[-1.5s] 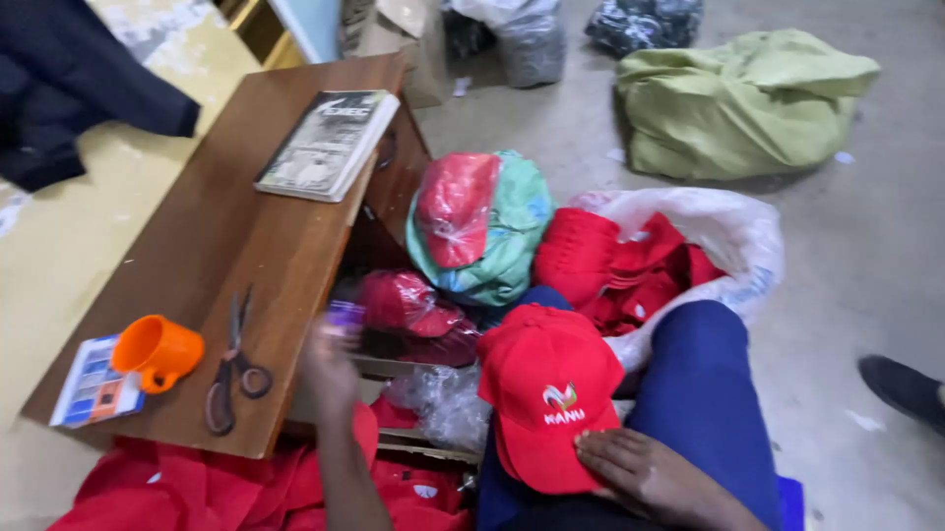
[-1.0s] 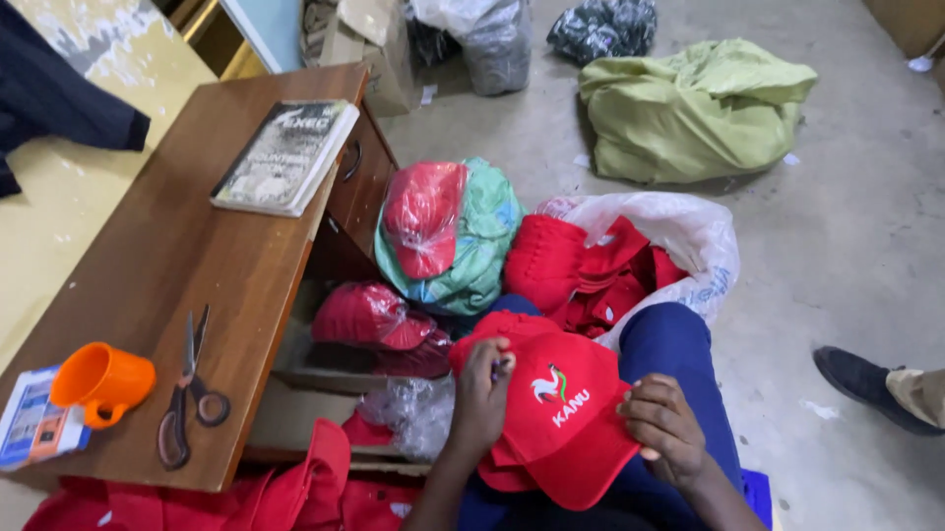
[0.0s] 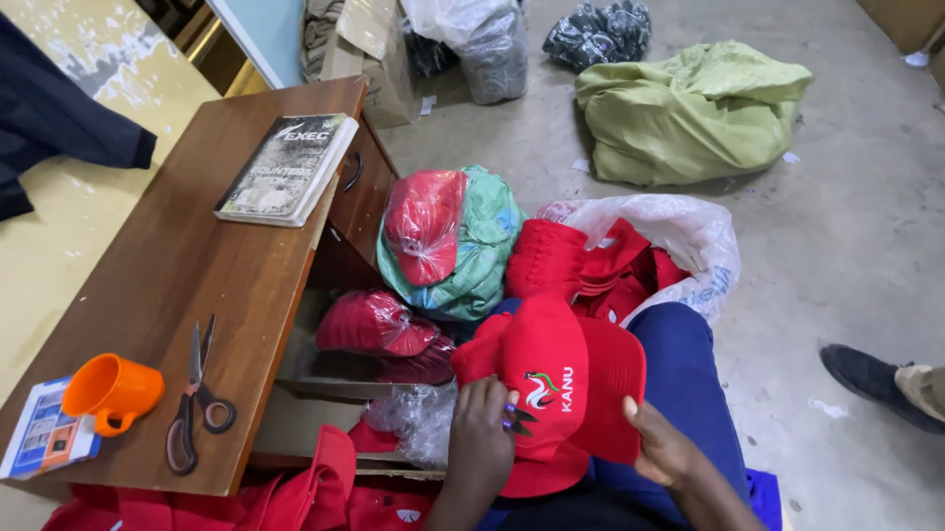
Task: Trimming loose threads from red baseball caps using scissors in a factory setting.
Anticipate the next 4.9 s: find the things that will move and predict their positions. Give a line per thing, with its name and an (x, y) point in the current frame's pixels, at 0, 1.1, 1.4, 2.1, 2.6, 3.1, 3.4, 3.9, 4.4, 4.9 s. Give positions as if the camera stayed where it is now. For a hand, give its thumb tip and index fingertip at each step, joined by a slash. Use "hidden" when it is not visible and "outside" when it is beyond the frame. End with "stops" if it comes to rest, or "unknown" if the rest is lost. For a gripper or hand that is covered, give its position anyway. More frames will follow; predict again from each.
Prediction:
purple thread snips: (515, 417) (525, 414) (529, 414) (528, 413) (526, 410) (525, 405) (528, 404) (532, 414) stops
left hand: (507, 401)/(506, 394) (531, 432)/(532, 389) (539, 431)/(539, 391) (535, 426)/(536, 389) (524, 417)/(535, 391) (529, 416)/(536, 384) (533, 418)/(536, 381) (544, 429)/(545, 393) stops
right hand: (626, 400)/(586, 380) (611, 433)/(561, 399) (603, 438)/(553, 399) (610, 428)/(561, 391) (608, 438)/(559, 383) (615, 416)/(568, 379) (627, 413)/(575, 378) (614, 392)/(558, 382) (615, 392)/(565, 384) (608, 394)/(559, 388)

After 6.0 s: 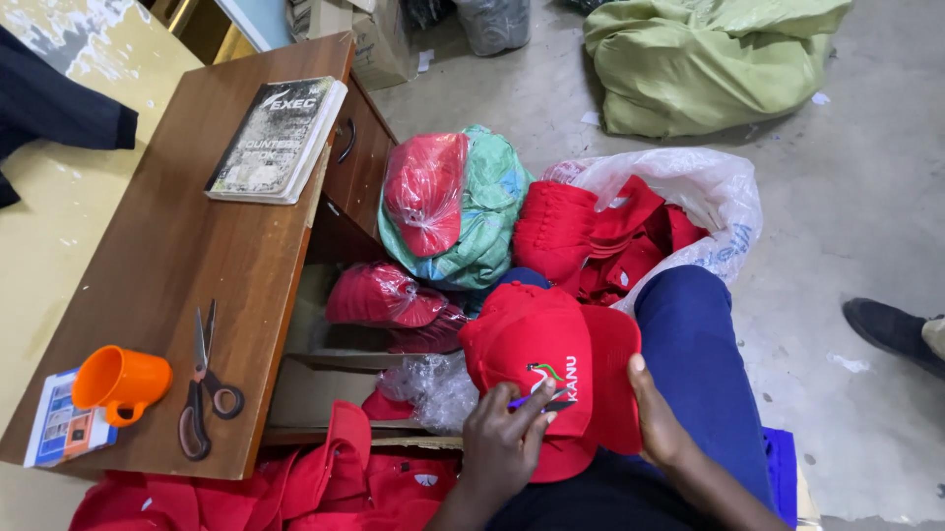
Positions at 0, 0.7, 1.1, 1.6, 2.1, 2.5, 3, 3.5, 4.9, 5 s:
purple thread snips: (539, 404) (545, 406) (545, 404) (542, 403) (527, 398) (523, 394) (526, 394) (526, 392) (498, 395) (498, 394)
red KANU baseball cap: (560, 372) (558, 372) (559, 372) (557, 375) (553, 372) (554, 377) (552, 379) (554, 381) (542, 381) (541, 381)
left hand: (548, 414)/(552, 380) (547, 424)/(553, 385) (552, 419)/(557, 385) (544, 416)/(554, 384) (551, 418)/(540, 378) (536, 408)/(536, 374) (541, 409)/(541, 379) (532, 402)/(538, 372) (508, 406)/(513, 377) (506, 407)/(512, 378)
right hand: (635, 353)/(581, 341) (629, 349)/(575, 342) (624, 349)/(571, 342) (624, 349)/(570, 341) (620, 358)/(568, 347) (615, 356)/(567, 341) (615, 360)/(562, 347) (611, 364)/(561, 350) (597, 404)/(543, 353) (597, 405)/(541, 349)

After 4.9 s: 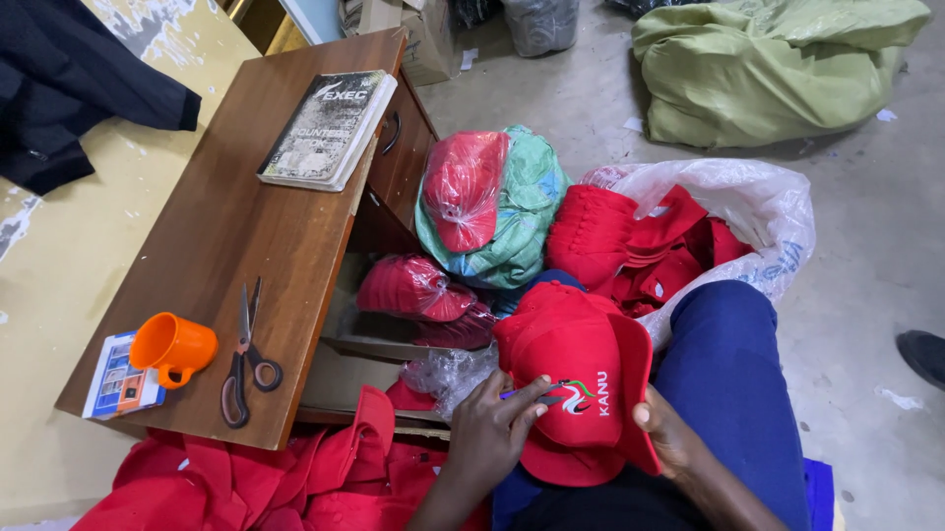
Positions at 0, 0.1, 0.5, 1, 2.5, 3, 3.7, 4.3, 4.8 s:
purple thread snips: (532, 394) (532, 394) (530, 394) (532, 393) (536, 387) (539, 387) (512, 418) (483, 376) outside
red KANU baseball cap: (580, 383) (580, 383) (580, 383) (581, 384) (585, 388) (586, 386) (584, 388) (590, 399) outside
left hand: (542, 406)/(548, 378) (540, 407)/(547, 378) (534, 406)/(547, 375) (538, 403)/(549, 375) (539, 396)/(548, 373) (542, 396)/(551, 370) (547, 423)/(554, 399) (503, 373)/(510, 344) (225, 469)/(202, 473)
right hand: (639, 410)/(581, 356) (640, 412)/(579, 352) (639, 411)/(588, 354) (638, 408)/(585, 355) (649, 409)/(590, 359) (652, 415)/(599, 366) (657, 411)/(601, 373) (673, 425)/(639, 393) (633, 389)/(604, 373)

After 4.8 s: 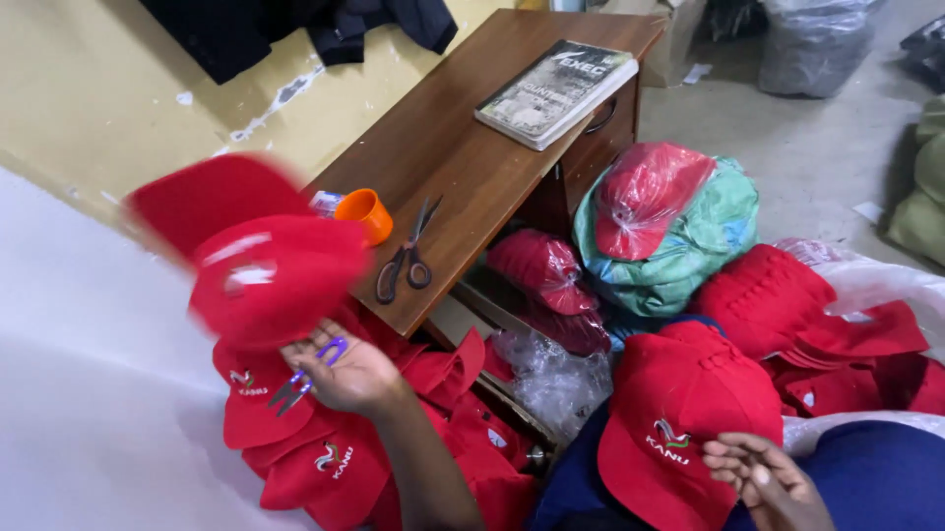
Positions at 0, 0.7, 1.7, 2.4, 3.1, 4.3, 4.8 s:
purple thread snips: (307, 375) (669, 375) (648, 380) (691, 432) (689, 425) (692, 427) (673, 398)
red KANU baseball cap: (682, 431) (688, 443) (748, 423) (713, 422) (710, 421) (704, 422) (697, 426)
left hand: (381, 322)/(365, 316) (656, 378)/(682, 351) (661, 374)/(661, 370) (698, 447)/(716, 399) (694, 441)/(708, 413) (685, 438)/(707, 418) (680, 406)/(691, 374)
right hand: (755, 468)/(725, 437) (706, 513)/outside (834, 530)/(758, 428) (776, 483)/(735, 422) (767, 490)/(733, 429) (757, 495)/(733, 433) (747, 490)/(709, 422)

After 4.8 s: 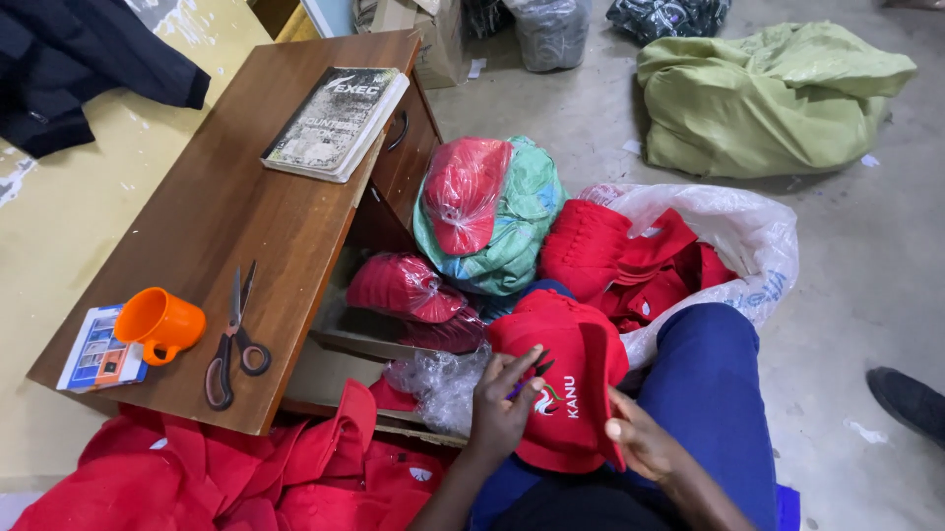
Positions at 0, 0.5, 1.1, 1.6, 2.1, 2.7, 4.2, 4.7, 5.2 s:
purple thread snips: (532, 373) (534, 388) (529, 390) (526, 391) (529, 390) (535, 385) (543, 398) stops
red KANU baseball cap: (561, 386) (581, 380) (579, 383) (582, 387) (579, 397) (582, 390) (593, 383) stops
left hand: (539, 378)/(537, 346) (539, 397)/(537, 366) (530, 401)/(541, 370) (533, 399)/(541, 372) (529, 398)/(538, 377) (534, 391)/(545, 372) (546, 408)/(544, 377) (548, 405)/(546, 374) (544, 399)/(549, 375)
right hand: (608, 426)/(569, 378) (643, 417)/(602, 366) (646, 435)/(599, 372) (653, 444)/(600, 393) (646, 459)/(584, 400) (650, 445)/(601, 390) (655, 421)/(612, 383) (656, 418)/(612, 382) (650, 428)/(602, 382)

